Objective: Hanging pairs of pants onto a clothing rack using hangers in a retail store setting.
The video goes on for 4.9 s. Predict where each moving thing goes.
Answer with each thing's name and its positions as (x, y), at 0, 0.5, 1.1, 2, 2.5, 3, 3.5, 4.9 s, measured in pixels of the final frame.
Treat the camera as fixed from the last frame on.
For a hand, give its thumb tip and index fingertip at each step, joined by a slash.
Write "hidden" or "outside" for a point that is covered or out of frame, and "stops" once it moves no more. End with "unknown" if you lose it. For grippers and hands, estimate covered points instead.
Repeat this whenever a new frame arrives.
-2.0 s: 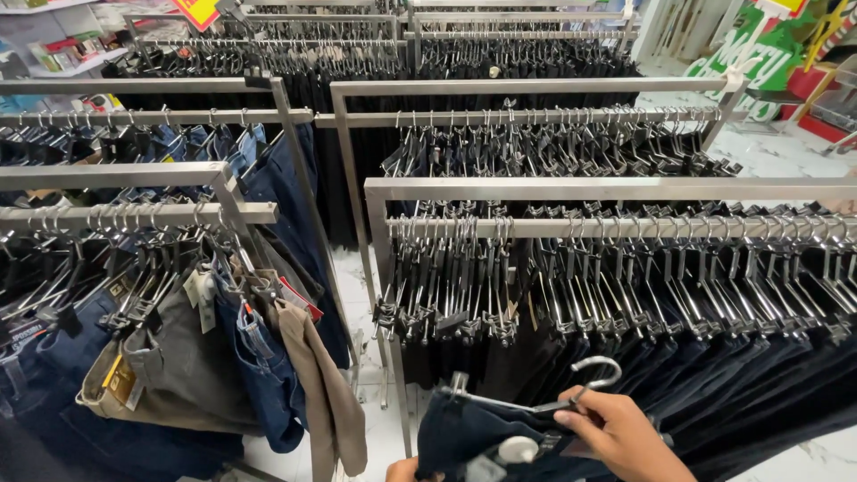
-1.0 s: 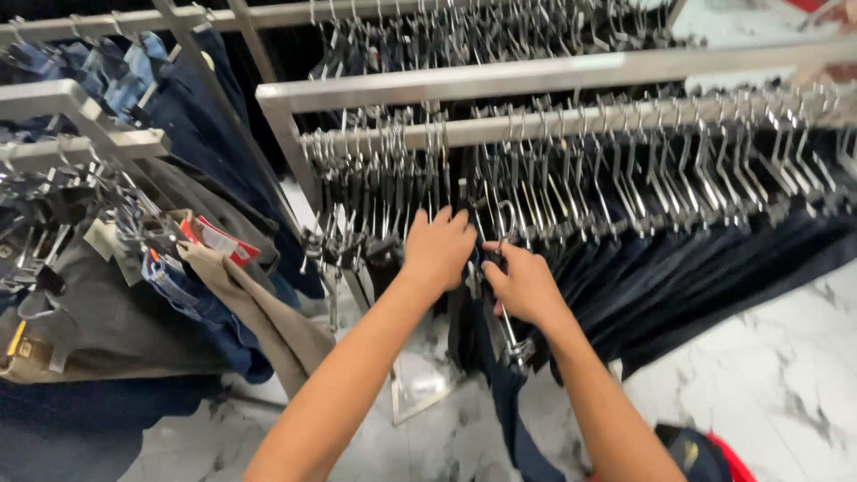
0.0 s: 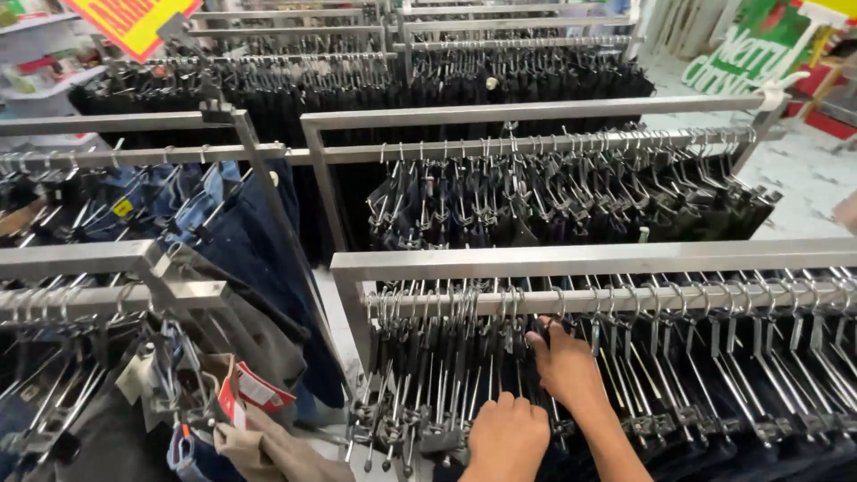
navy pants on a clip hanger: (538, 388) (545, 395) (557, 424) (546, 381) stops
left hand: (531, 433)/(529, 424) (535, 431)/(533, 419) (585, 463)/(532, 425) (574, 449)/(540, 401) (566, 451)/(538, 398) (571, 453)/(541, 408) (558, 435)/(557, 408) outside
right hand: (531, 334)/(543, 325) (528, 333)/(548, 325) (554, 379)/(554, 321) (560, 334)/(572, 288) (565, 355)/(600, 313) (580, 426)/(570, 393) (588, 446)/(570, 407) outside

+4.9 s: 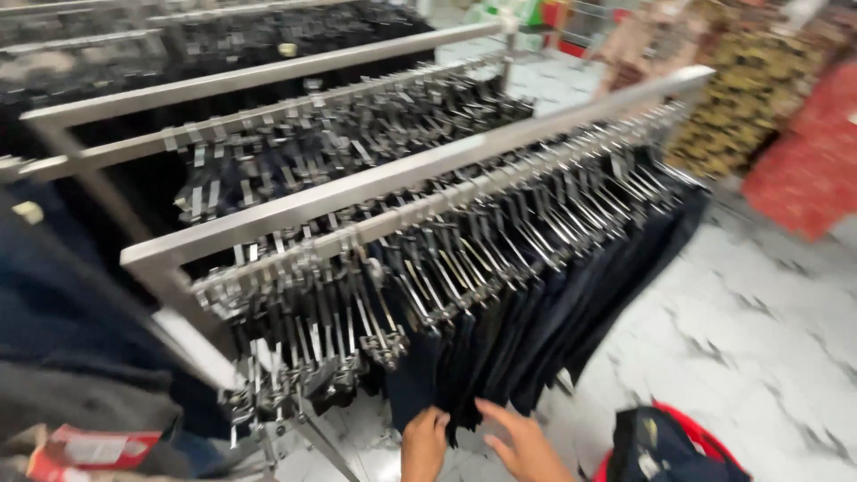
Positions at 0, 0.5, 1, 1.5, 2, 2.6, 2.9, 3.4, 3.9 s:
navy pants with a black label: (663, 453) (663, 453) (663, 453) (663, 453) outside outside outside outside outside
right hand: (487, 437)/(478, 402) outside outside outside outside outside outside outside outside

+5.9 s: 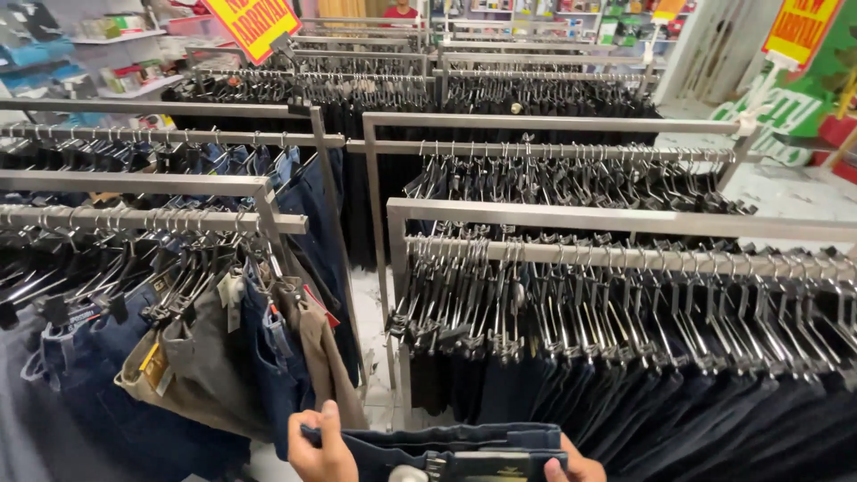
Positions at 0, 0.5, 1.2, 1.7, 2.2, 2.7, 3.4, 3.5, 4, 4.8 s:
navy pants with a black label: (435, 458) (444, 429) (472, 430) (473, 441) (469, 428) (465, 443) (478, 466) (473, 466) (484, 439) (472, 426)
left hand: (327, 405)/(327, 434) (342, 404)/(333, 411) (486, 420)/(494, 413) (484, 420)/(498, 412) (494, 419)/(494, 413) (504, 411)/(497, 419) (511, 410)/(504, 414) (516, 408)/(512, 402) (398, 412)/(396, 407) (351, 372)/(372, 392)

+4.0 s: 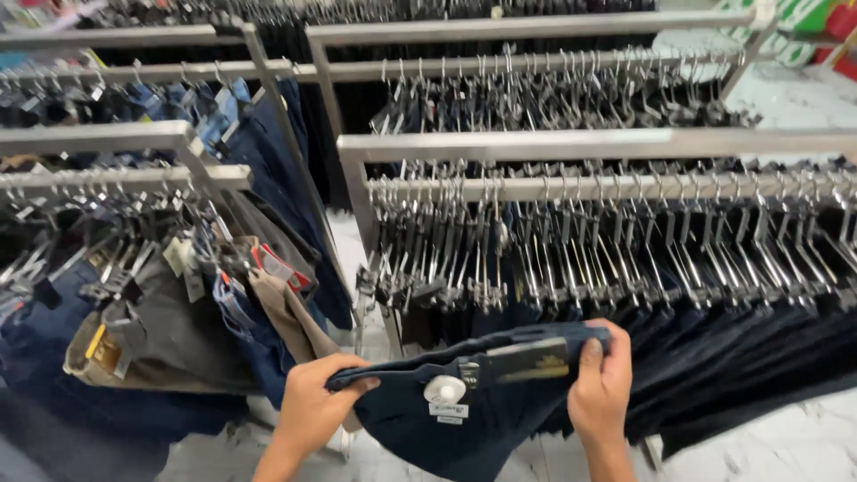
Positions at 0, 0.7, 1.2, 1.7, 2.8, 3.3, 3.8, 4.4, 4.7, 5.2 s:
navy pants with a black label: (466, 399) (454, 385) (436, 397) (417, 393) (450, 398) (465, 402) (467, 402) (463, 415) stops
left hand: (374, 379)/(372, 374) (319, 343)/(345, 361) (302, 336)/(323, 367) (320, 325)/(324, 360) (346, 361)/(356, 366) (381, 397)/(374, 379) (379, 376)/(363, 384) (374, 376)/(365, 384) (376, 380)/(360, 384) (394, 409)/(393, 387)
right hand: (596, 339)/(589, 326) (574, 351)/(557, 369) (525, 361)/(532, 396) unknown

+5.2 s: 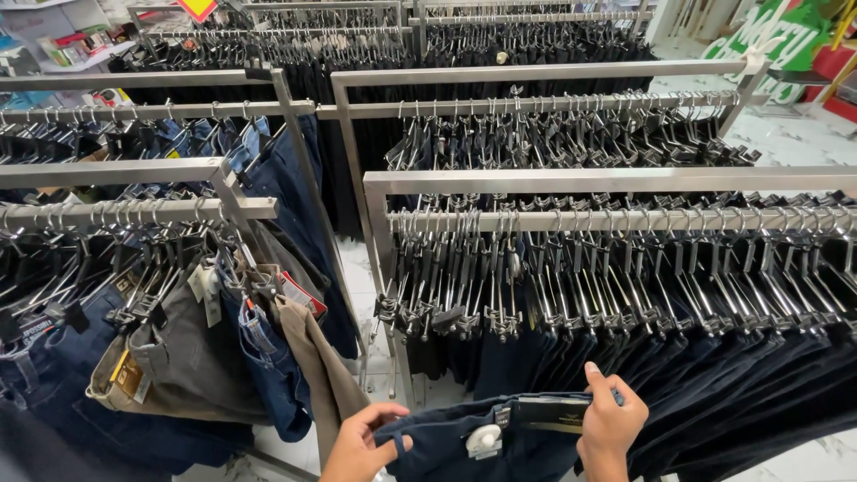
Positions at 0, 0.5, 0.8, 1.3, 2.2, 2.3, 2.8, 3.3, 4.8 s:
navy pants with a black label: (485, 439) (486, 428) (480, 429) (451, 412) (475, 423) (480, 425) (497, 418) (521, 409) (513, 418)
left hand: (410, 433)/(408, 411) (403, 396)/(405, 405) (396, 397)/(397, 399) (373, 382)/(366, 377) (497, 408)/(484, 407) (500, 405)/(490, 401) (510, 349)/(514, 313) (527, 338)/(519, 325) (507, 339)/(518, 329)
right hand: (591, 364)/(590, 405) (599, 361)/(597, 404) (596, 362)/(590, 402) (544, 368)/(539, 408) (518, 404)/(510, 391) (525, 399)/(514, 389) (523, 399)/(517, 401) (545, 384)/(534, 388) (537, 396)/(529, 394)

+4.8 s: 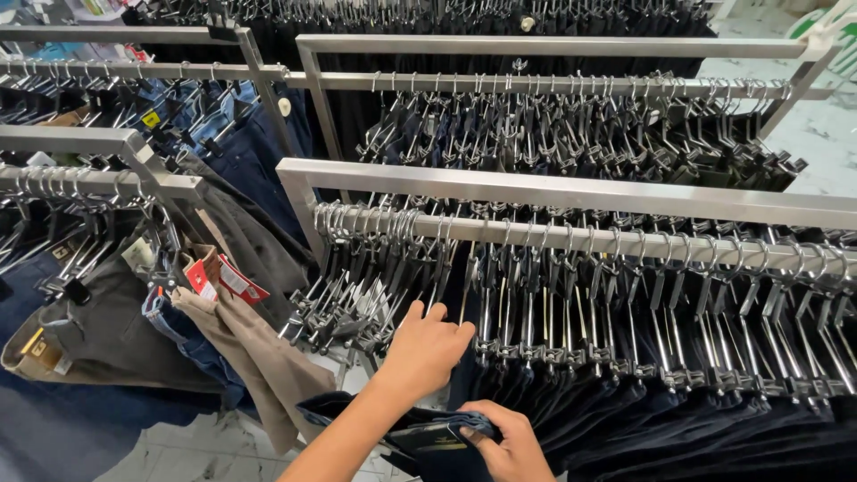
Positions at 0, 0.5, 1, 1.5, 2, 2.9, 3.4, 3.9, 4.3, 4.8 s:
navy pants with a black label: (428, 442) (421, 451) (417, 456) (423, 464) (424, 446) (429, 439) (422, 438) (431, 452) outside outside
metal clip hanger: (443, 278) (440, 278) (442, 278) (438, 271) (441, 267) (461, 291) (472, 290) (466, 333) (460, 357) (441, 402)
left hand: (442, 353)/(454, 343) (443, 339)/(459, 343) (443, 346)/(467, 333) (429, 331)/(465, 330) (430, 337)/(456, 329) (441, 367)/(469, 335) (451, 381)/(482, 345) (444, 430)/(479, 394) (446, 460)/(476, 433) outside/(465, 452)
right hand: (459, 421)/(454, 416) (455, 423)/(447, 418) (453, 428)/(445, 423) (458, 436)/(451, 431) (466, 411)/(459, 406) (465, 412)/(458, 409) (466, 416)/(462, 409) (483, 443)/(478, 434) outside outside

